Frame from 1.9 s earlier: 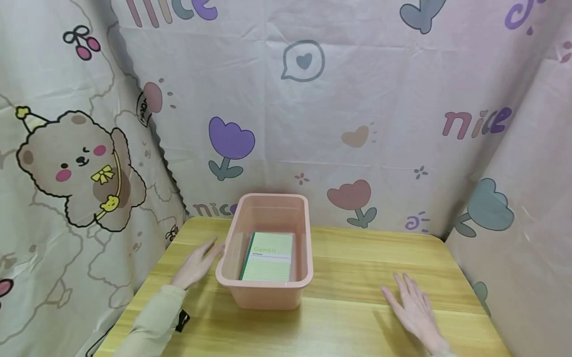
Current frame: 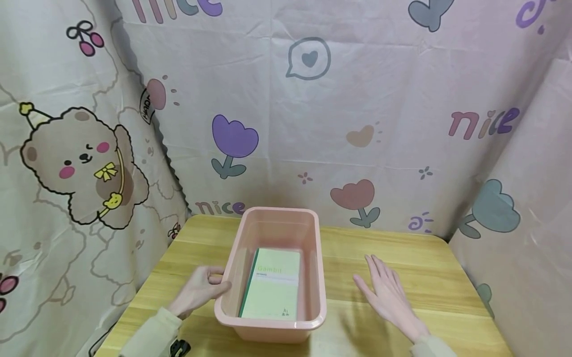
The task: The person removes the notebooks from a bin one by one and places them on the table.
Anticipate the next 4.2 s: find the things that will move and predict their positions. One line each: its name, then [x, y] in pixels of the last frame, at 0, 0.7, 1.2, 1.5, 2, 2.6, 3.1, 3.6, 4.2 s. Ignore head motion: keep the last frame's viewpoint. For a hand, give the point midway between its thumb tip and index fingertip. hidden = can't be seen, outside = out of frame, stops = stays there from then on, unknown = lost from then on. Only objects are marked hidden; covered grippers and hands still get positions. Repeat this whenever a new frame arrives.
right hand: [357, 267] [302, 244] [263, 235] [257, 242] [254, 248] [254, 267] [254, 270] stops

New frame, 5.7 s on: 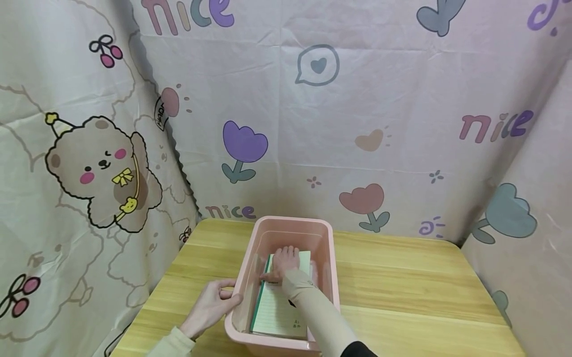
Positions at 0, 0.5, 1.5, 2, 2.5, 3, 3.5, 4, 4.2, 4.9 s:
green notebook: [282, 293] [285, 290] [287, 274] [292, 257] [311, 251] [353, 255] [383, 272] [391, 288] [390, 295] [386, 297]
right hand: [264, 272] [265, 264] [260, 246] [262, 226] [280, 216] [320, 221] [350, 237] [359, 258] [360, 267] [357, 270]

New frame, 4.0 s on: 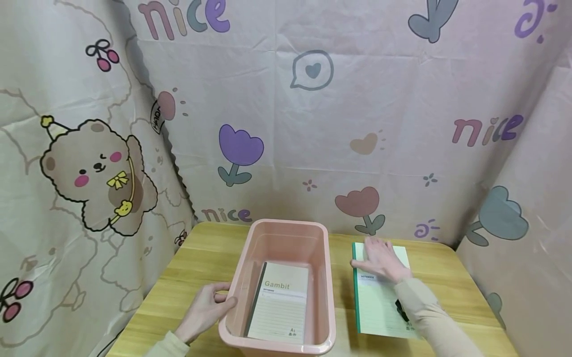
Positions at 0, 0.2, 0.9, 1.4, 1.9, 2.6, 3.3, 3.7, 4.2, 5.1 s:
right hand: [354, 260] [355, 269] [352, 273] [348, 272] [353, 262] [351, 250] [324, 241] [293, 241] [263, 243] [259, 253]

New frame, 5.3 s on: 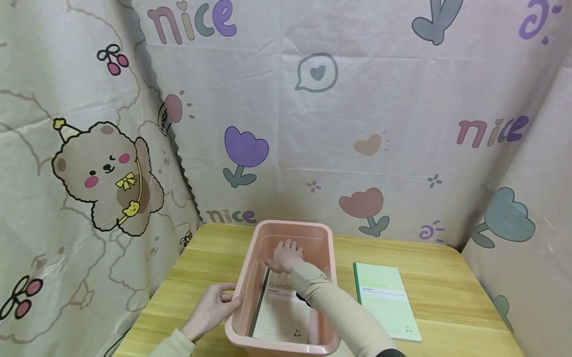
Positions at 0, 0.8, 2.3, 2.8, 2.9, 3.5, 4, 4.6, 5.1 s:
beige notebook with dark spine: [283, 302] [283, 302] [282, 302] [283, 301] [283, 301] [282, 299] [287, 296] [288, 291] [292, 287]
right hand: [266, 257] [268, 271] [266, 280] [265, 279] [265, 279] [263, 272] [266, 268] [265, 264] [266, 259]

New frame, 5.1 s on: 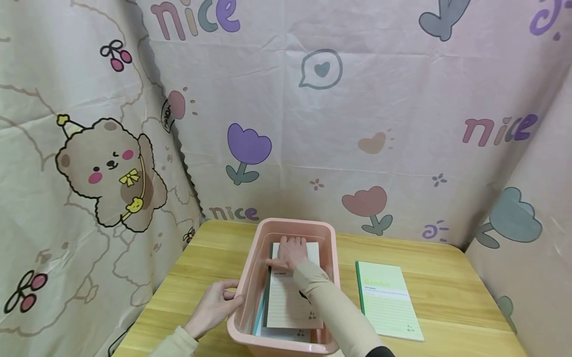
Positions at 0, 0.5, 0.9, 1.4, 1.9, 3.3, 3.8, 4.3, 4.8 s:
beige notebook with dark spine: [294, 286] [294, 278] [298, 267] [312, 251] [358, 255] [454, 310] [447, 307] [446, 312] [446, 312]
right hand: [268, 257] [266, 249] [268, 235] [281, 217] [323, 222] [419, 281] [408, 276] [403, 261] [380, 248]

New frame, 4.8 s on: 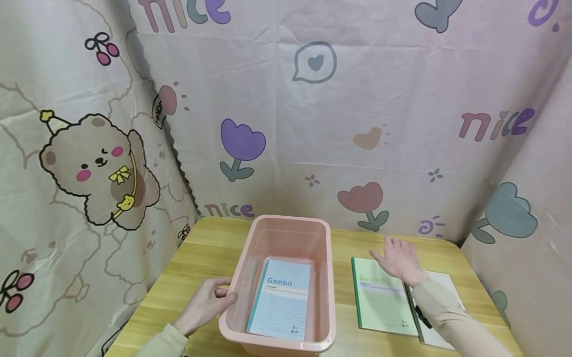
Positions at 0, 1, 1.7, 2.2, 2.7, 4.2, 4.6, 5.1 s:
right hand: [375, 245] [304, 233] [263, 242] [256, 249] [261, 263] [264, 278] stops

